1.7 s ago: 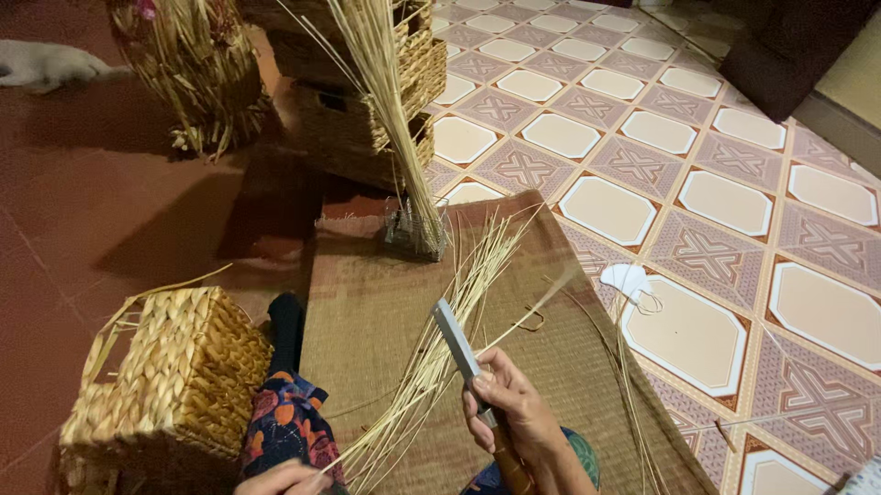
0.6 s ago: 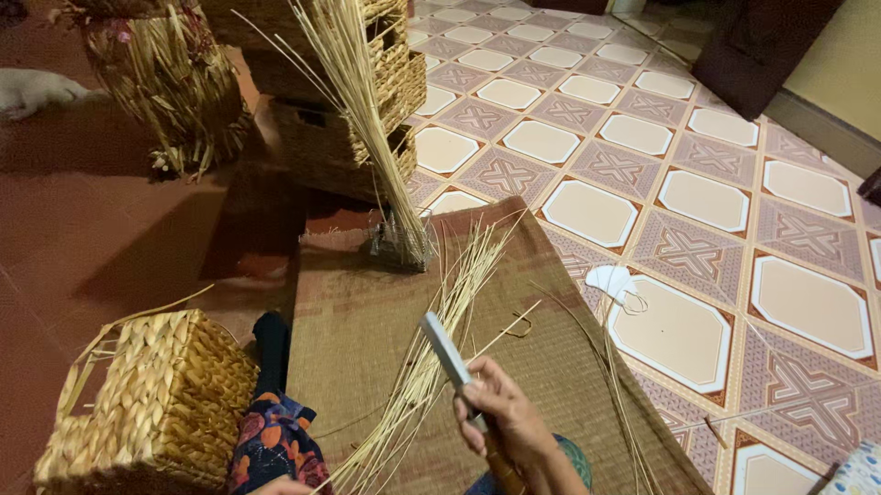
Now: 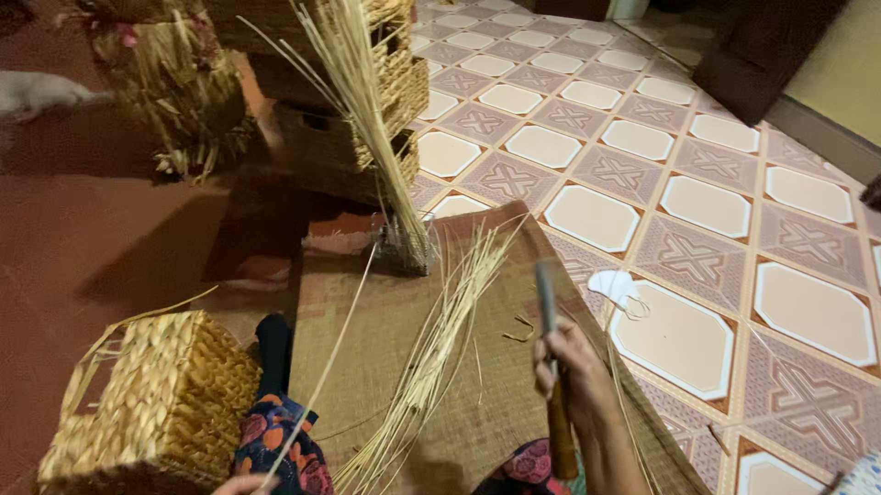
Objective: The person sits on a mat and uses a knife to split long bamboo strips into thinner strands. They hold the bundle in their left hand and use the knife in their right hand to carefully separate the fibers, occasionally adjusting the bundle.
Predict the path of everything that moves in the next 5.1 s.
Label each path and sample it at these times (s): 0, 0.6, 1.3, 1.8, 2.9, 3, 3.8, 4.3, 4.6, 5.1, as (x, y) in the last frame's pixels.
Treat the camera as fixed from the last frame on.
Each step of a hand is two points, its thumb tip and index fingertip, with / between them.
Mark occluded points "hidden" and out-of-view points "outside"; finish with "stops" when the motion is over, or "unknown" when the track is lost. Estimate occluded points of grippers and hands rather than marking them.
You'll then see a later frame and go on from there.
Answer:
knife with wooden handle: (553, 368) (424, 445) (514, 391) (486, 420) (406, 448) (396, 463) (486, 392) (510, 385) (419, 442) (505, 389)
thin bamboo strip: (330, 364) (462, 368) (352, 447) (359, 338) (427, 408) (424, 414) (403, 409) (372, 361) (446, 374) (457, 363)
left hand: (290, 468)/(296, 456) (365, 457)/(368, 452) outside (280, 452)/(279, 443) (367, 472)/(367, 469) (364, 472)/(369, 467) outside/(319, 492) (321, 469)/(328, 456) (381, 449)/(386, 440) (326, 485)/(338, 478)
right hand: (548, 332)/(542, 320) (419, 438)/(413, 424) (505, 364)/(501, 350) (483, 413)/(471, 389) (402, 449)/(397, 429) (393, 466)/(385, 447) (481, 366)/(479, 362) (502, 360)/(490, 341) (414, 432)/(405, 414) (493, 362)/(484, 346)

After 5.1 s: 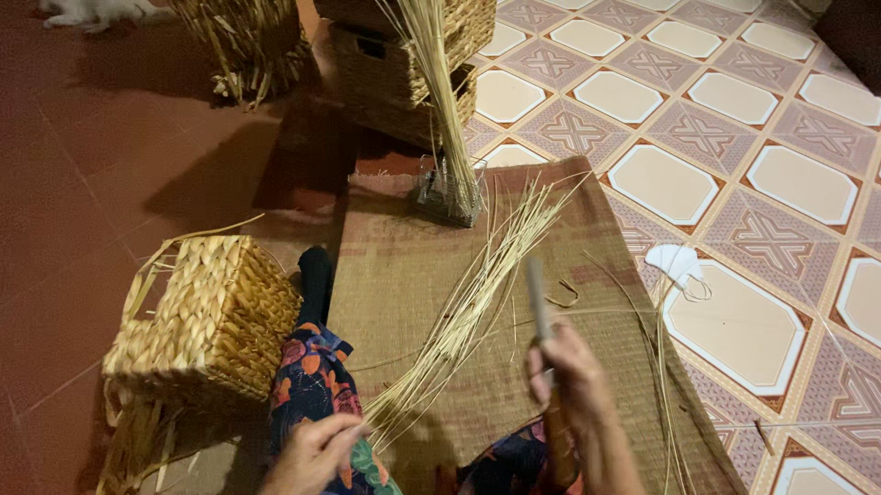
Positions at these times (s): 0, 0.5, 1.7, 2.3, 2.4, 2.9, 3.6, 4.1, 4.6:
knife with wooden handle: (548, 368) (452, 426) (504, 390) (447, 417) (466, 410) (470, 408) (463, 413) (527, 378) (531, 386)
thin bamboo strip: (496, 333) (518, 336) (494, 355) (466, 363) (481, 338) (492, 344) (452, 375) (349, 436) (356, 411)
left hand: (357, 431)/(368, 426) (406, 430)/(415, 442) (347, 448)/(354, 447) (387, 427)/(390, 423) (381, 432)/(385, 430) (374, 444)/(378, 442) (390, 437)/(391, 437) (323, 459)/(324, 457) (135, 441)/(141, 434)
right hand: (539, 339)/(530, 321) (445, 409)/(435, 404) (497, 360)/(488, 362) (442, 405)/(435, 400) (459, 381)/(455, 379) (465, 383)/(460, 380) (456, 390)/(451, 388) (517, 347)/(506, 347) (532, 351)/(513, 337)

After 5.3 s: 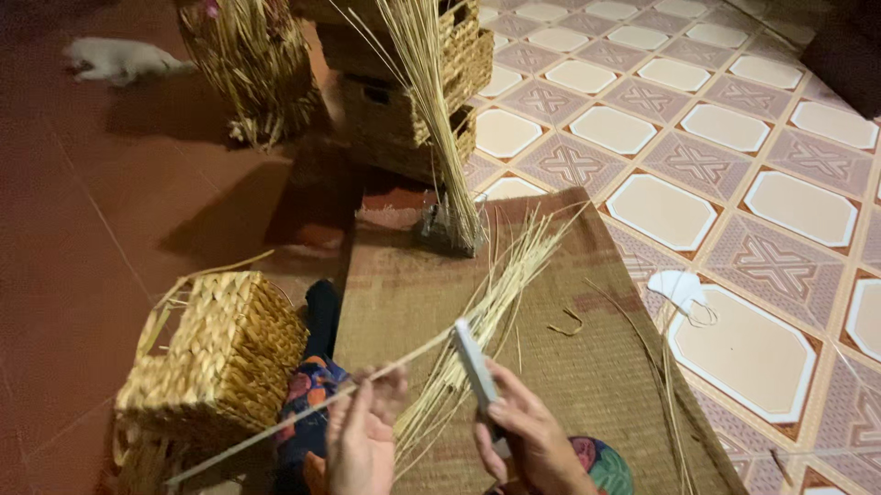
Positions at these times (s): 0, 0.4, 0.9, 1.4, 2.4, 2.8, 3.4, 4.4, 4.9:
knife with wooden handle: (491, 412) (477, 408) (461, 426) (477, 421) (506, 396) (564, 371) (482, 388) (500, 373) (526, 365)
thin bamboo strip: (372, 377) (429, 387) (445, 408) (463, 389) (430, 393) (296, 435) (472, 193) (650, 387) (656, 370)
left hand: (366, 386)/(377, 374) (410, 445)/(428, 431) (398, 425)/(401, 416) (382, 458)/(387, 455) (292, 487)/(291, 483) (280, 441)/(279, 437) (540, 215)/(543, 206) (665, 354)/(657, 344) (432, 333)/(428, 332)
right hand: (492, 404)/(469, 363) (473, 387)/(462, 363) (451, 412)/(440, 385) (467, 393)/(461, 384) (499, 366)/(497, 357) (563, 338)/(560, 334) (485, 359)/(489, 347) (503, 353)/(507, 341) (533, 340)/(535, 329)

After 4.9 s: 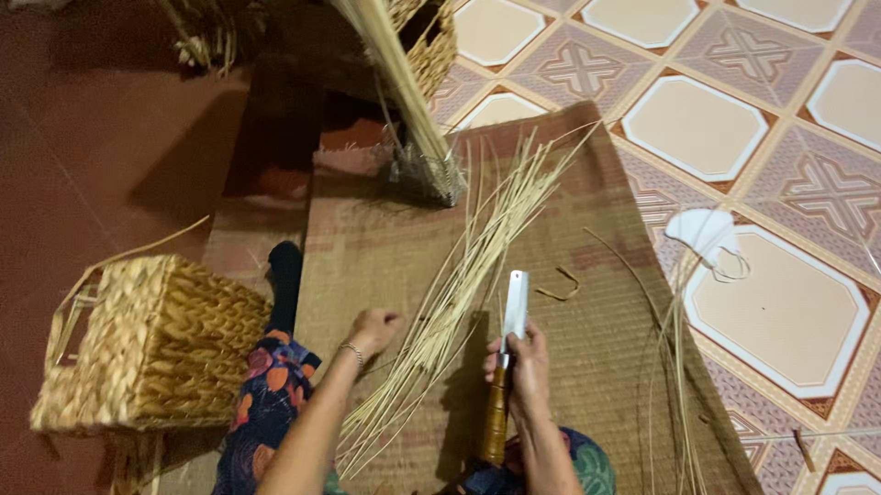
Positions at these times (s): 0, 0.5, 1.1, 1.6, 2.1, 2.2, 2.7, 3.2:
knife with wooden handle: (504, 366) (508, 368) (517, 384) (354, 471) (313, 477) (321, 462) (362, 439) (336, 462)
thin bamboo strip: (429, 296) (426, 295) (394, 293) (438, 315) (417, 337) (418, 326) (400, 348) (404, 345)
left hand: (403, 317)/(401, 314) (412, 324)/(413, 322) (320, 371)/(324, 365) (316, 443)/(322, 432) (284, 457)/(292, 448) (284, 458)/(288, 457) (248, 491)/(252, 490) (287, 467)/(289, 452)
right hand: (513, 337)/(519, 319) (515, 341)/(520, 322) (526, 357)/(523, 332) (339, 456)/(333, 411) (300, 470)/(303, 446) (309, 455)/(313, 436) (353, 416)/(355, 399) (327, 441)/(331, 425)

